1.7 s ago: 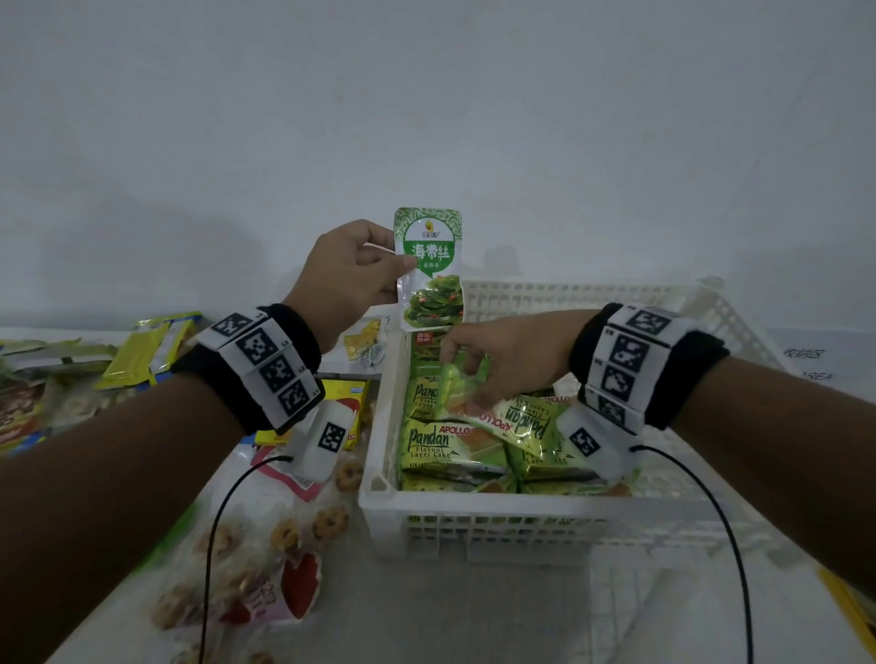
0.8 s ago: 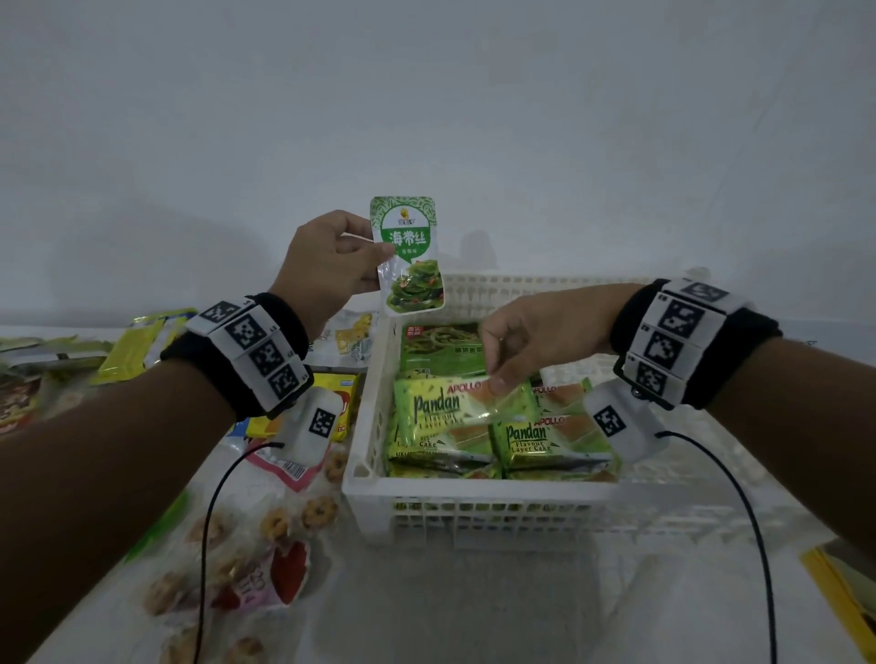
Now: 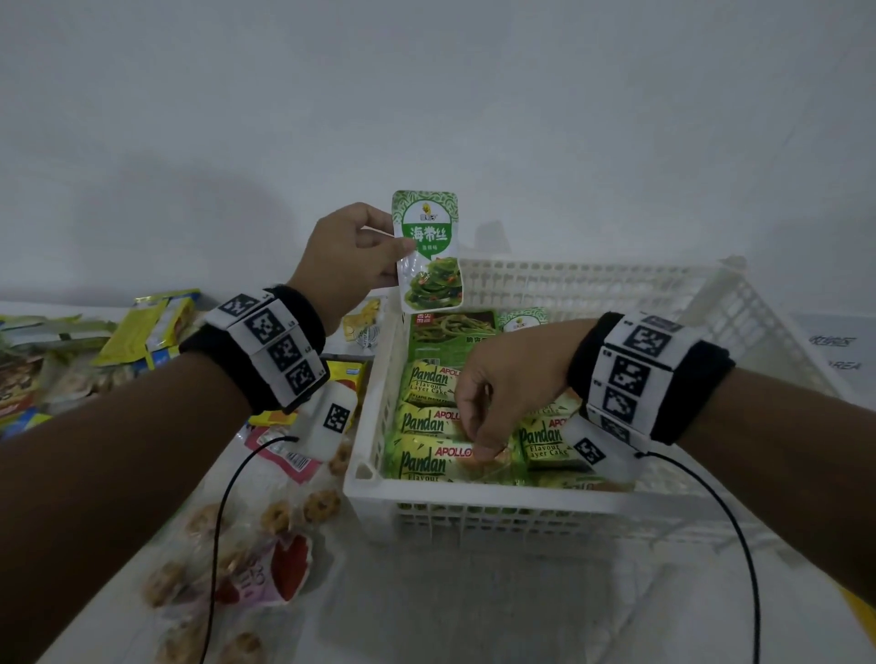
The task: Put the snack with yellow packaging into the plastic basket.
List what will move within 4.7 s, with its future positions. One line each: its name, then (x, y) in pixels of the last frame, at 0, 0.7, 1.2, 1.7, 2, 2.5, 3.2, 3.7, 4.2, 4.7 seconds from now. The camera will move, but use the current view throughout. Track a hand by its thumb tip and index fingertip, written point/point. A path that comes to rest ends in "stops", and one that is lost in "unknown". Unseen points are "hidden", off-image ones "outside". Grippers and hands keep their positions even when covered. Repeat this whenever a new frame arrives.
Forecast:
green and white seaweed sachet: (428, 251) (472, 267) (530, 306) (535, 328) (537, 333) (528, 340) stops
left hand: (409, 244)/(394, 236) (450, 257)/(436, 251) (428, 333)/(387, 279) (406, 340)/(388, 293) (403, 337)/(387, 292) (407, 334)/(392, 290) (405, 337)/(390, 292) (370, 330)/(339, 281) (158, 378)/(158, 337) (120, 524)/(148, 454)
right hand: (474, 455)/(475, 441) (489, 269)/(515, 263) (541, 301)/(552, 295) (549, 320)/(570, 315) (544, 325)/(567, 321) (531, 350)/(544, 286) (516, 326)/(519, 298) (445, 269)/(463, 255) (165, 340)/(219, 305) (158, 540)/(209, 468)

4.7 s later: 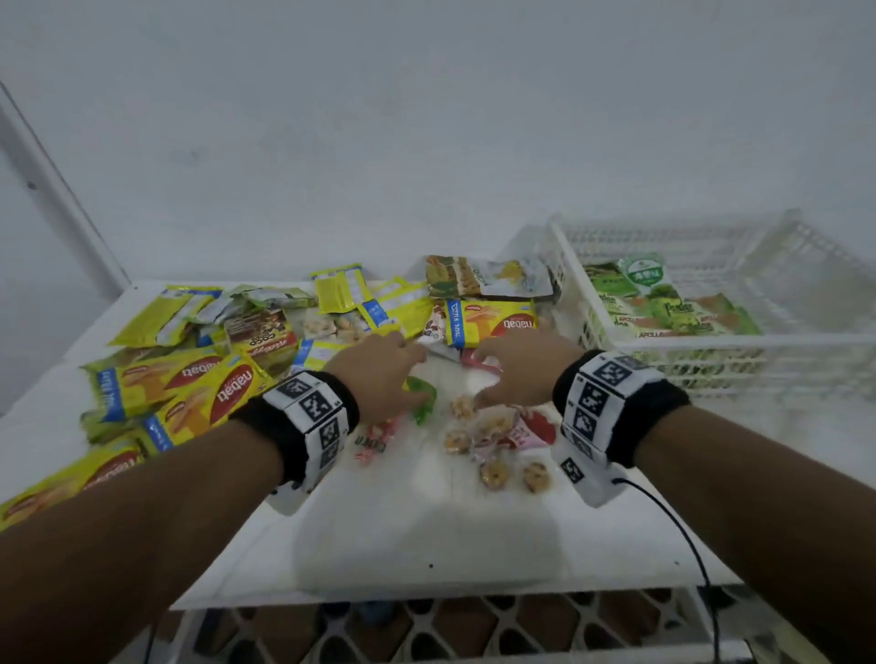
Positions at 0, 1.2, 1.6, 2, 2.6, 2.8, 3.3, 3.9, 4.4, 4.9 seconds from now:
jackfruit chips bag: (487, 277) (487, 277) (487, 277) (487, 277) (487, 277) (500, 275) (494, 259) (497, 291) stops
yellow Nabati wafer pack: (490, 322) (490, 322) (490, 322) (468, 331) (460, 352) (462, 352) (452, 354) (444, 358) (476, 344) (476, 344)
yellow wafer pack with barcode: (319, 356) (319, 356) (319, 356) (370, 389) (352, 387) stops
left hand: (431, 395)/(419, 358) (453, 365)/(438, 335) (450, 371)/(427, 367) (404, 398)/(386, 348) (431, 310)/(420, 281) (467, 292)/(459, 263) (448, 231)/(449, 240) (410, 292)/(400, 289) (170, 435)/(139, 378) (102, 459)/(112, 400)
right hand: (473, 397)/(476, 359) (510, 441)/(491, 394) (478, 415)/(500, 385) (461, 355)/(468, 318) (472, 356)/(473, 336) (485, 359)/(480, 346) (481, 349)/(501, 349) (433, 340)/(445, 335) (264, 390)/(248, 346) (235, 429)/(205, 386)

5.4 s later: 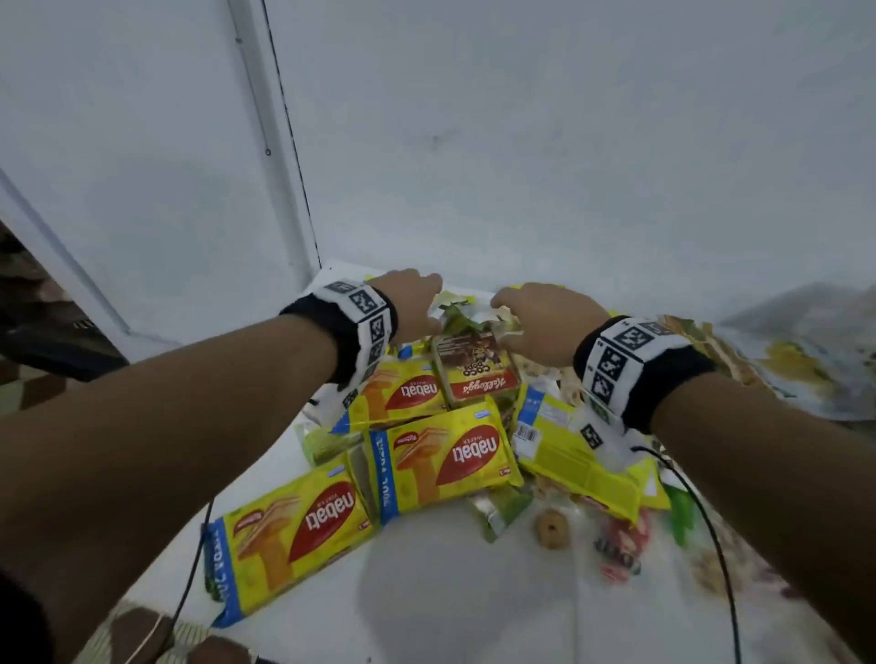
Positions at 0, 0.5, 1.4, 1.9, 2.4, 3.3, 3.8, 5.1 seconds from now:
green Pandan cake packet: (493, 318) (480, 313) (721, 329) outside outside outside (864, 366) (830, 347)
green Pandan cake packet: (449, 307) (446, 305) (638, 288) outside outside outside outside outside
left hand: (444, 320)/(432, 291) (434, 300)/(426, 292) (635, 283)/(602, 300) outside outside outside outside outside
right hand: (498, 334)/(496, 303) (500, 314)/(487, 306) (747, 300)/(729, 302) outside outside outside outside outside

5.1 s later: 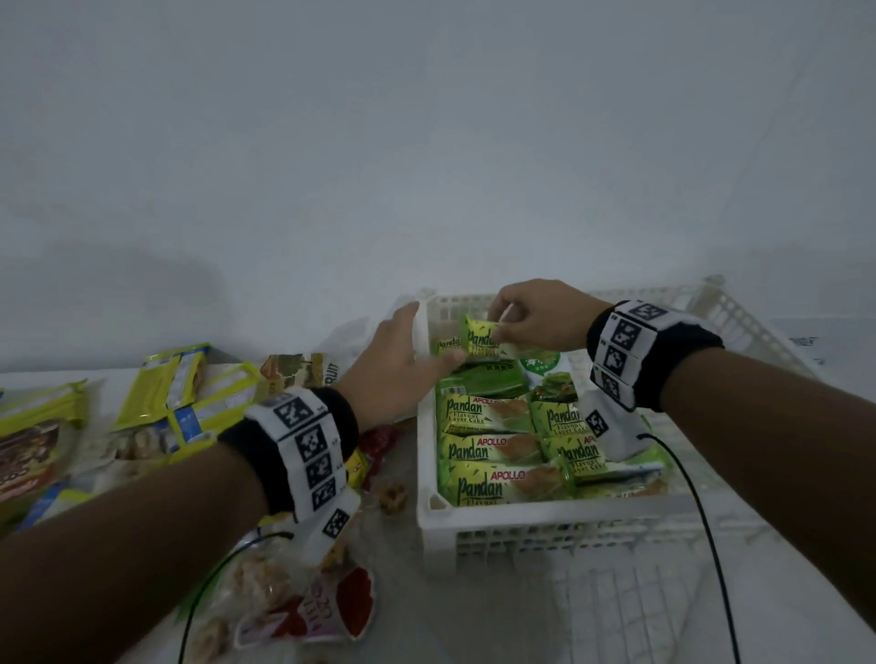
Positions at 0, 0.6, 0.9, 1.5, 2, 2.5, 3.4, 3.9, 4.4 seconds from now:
green Pandan cake packet: (495, 340) (479, 372) (479, 372) (494, 372) (484, 378) (490, 375) stops
left hand: (465, 348)/(418, 300) (442, 377)/(412, 327) (441, 376)/(414, 327) (457, 371)/(434, 320) (447, 376)/(425, 329) stops
right hand: (489, 332)/(491, 324) (460, 358)/(459, 351) (467, 380)/(464, 356) (496, 368)/(488, 348) (499, 377)/(482, 358) (494, 374)/(485, 351) (582, 409)/(573, 395) (599, 441)/(588, 418) (605, 455)/(596, 436)

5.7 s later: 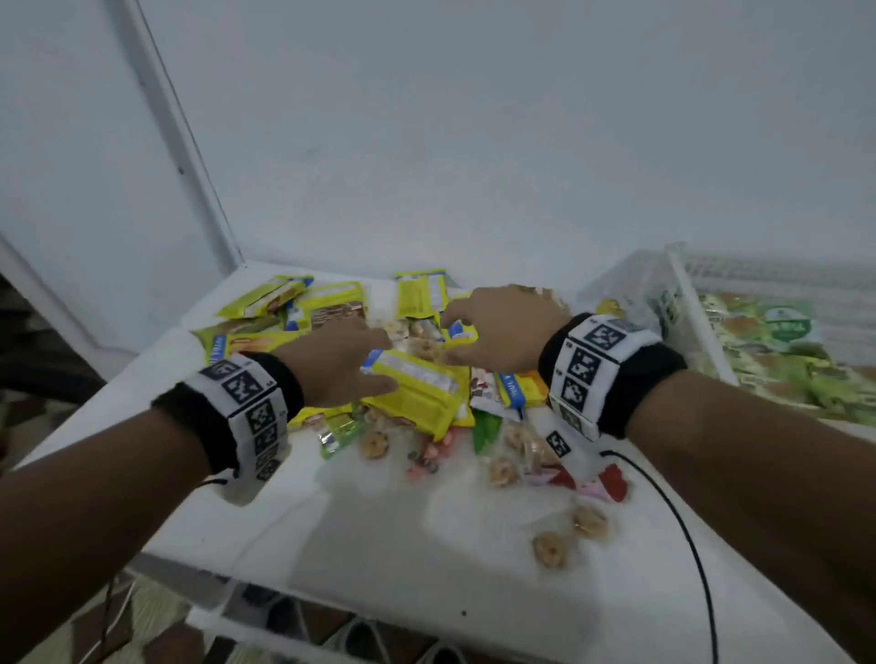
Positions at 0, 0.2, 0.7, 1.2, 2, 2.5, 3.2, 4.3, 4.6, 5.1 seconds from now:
green Pandan cake packet: (339, 431) (339, 431) (339, 431) (339, 431) (339, 431) (356, 424) (314, 366) (330, 325) (323, 334) (309, 324)
green Pandan cake packet: hidden hidden (359, 383) (359, 383) (357, 384) (356, 373) (315, 385) stops
yellow Nabati wafer pack: (318, 408) (311, 390) (295, 358) (255, 328) (72, 325) stops
yellow Nabati wafer pack: hidden hidden (196, 457) (196, 457) (154, 464) (99, 442) stops
yellow wafer pack with barcode: (415, 392) (400, 392) (415, 396) (417, 409) (436, 411) stops
left hand: (395, 382)/(386, 348) (344, 403)/(341, 346) (314, 398)/(300, 329) (298, 360)/(282, 304) (241, 441)/(250, 405) (303, 417)/(322, 403) (262, 353)/(267, 341) (287, 318)/(286, 288) (279, 314)/(283, 312) (271, 300)/(270, 306)
right hand: (443, 353)/(447, 326) (401, 396)/(397, 350) (424, 424)/(388, 369) (356, 389)/(348, 362) (357, 391)/(346, 367) (353, 390)/(343, 363) (305, 364)/(317, 354) (292, 357)/(317, 346) (308, 349)/(335, 343) (336, 360)/(348, 352)

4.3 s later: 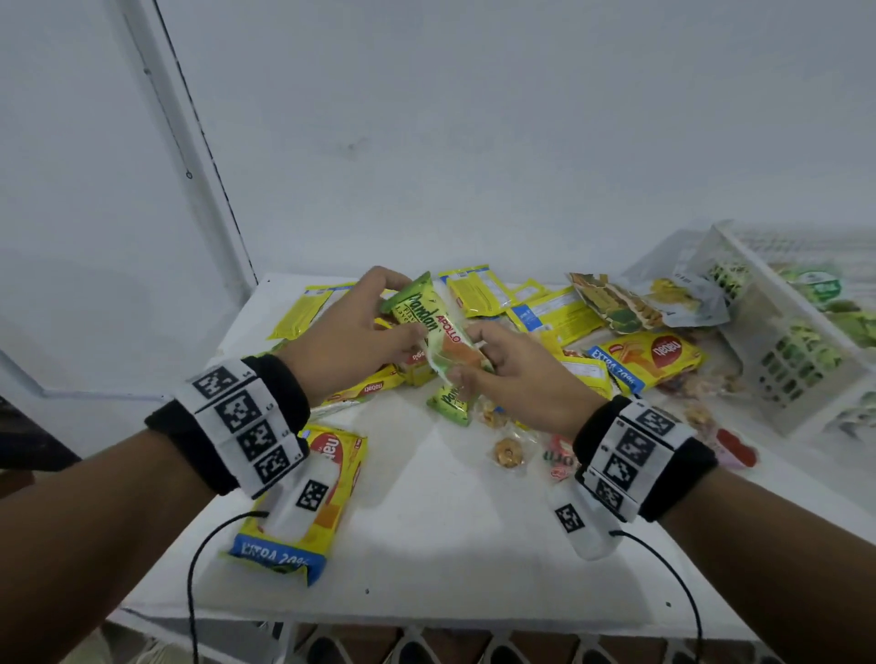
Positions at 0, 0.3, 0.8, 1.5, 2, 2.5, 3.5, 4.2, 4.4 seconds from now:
green Pandan cake packet: (438, 331) (426, 342) (406, 333) (398, 314) (388, 294) (498, 274) (768, 236) (786, 225) (799, 224)
green Pandan cake packet: (453, 401) (453, 401) (453, 401) (443, 393) (412, 388) (541, 364) outside outside outside
left hand: (430, 328)/(417, 295) (416, 324)/(416, 322) (394, 310)/(389, 317) (384, 291)/(378, 297) (374, 274)/(368, 281) (495, 251)/(487, 257) (815, 209)/(791, 218) (831, 201)/(812, 208) (848, 197)/(827, 207)
right hand: (448, 370)/(452, 355) (449, 359)/(463, 350) (462, 367)/(471, 358) (456, 400)/(434, 375) (412, 391)/(407, 377) (540, 364)/(528, 345) outside/(861, 270) outside outside

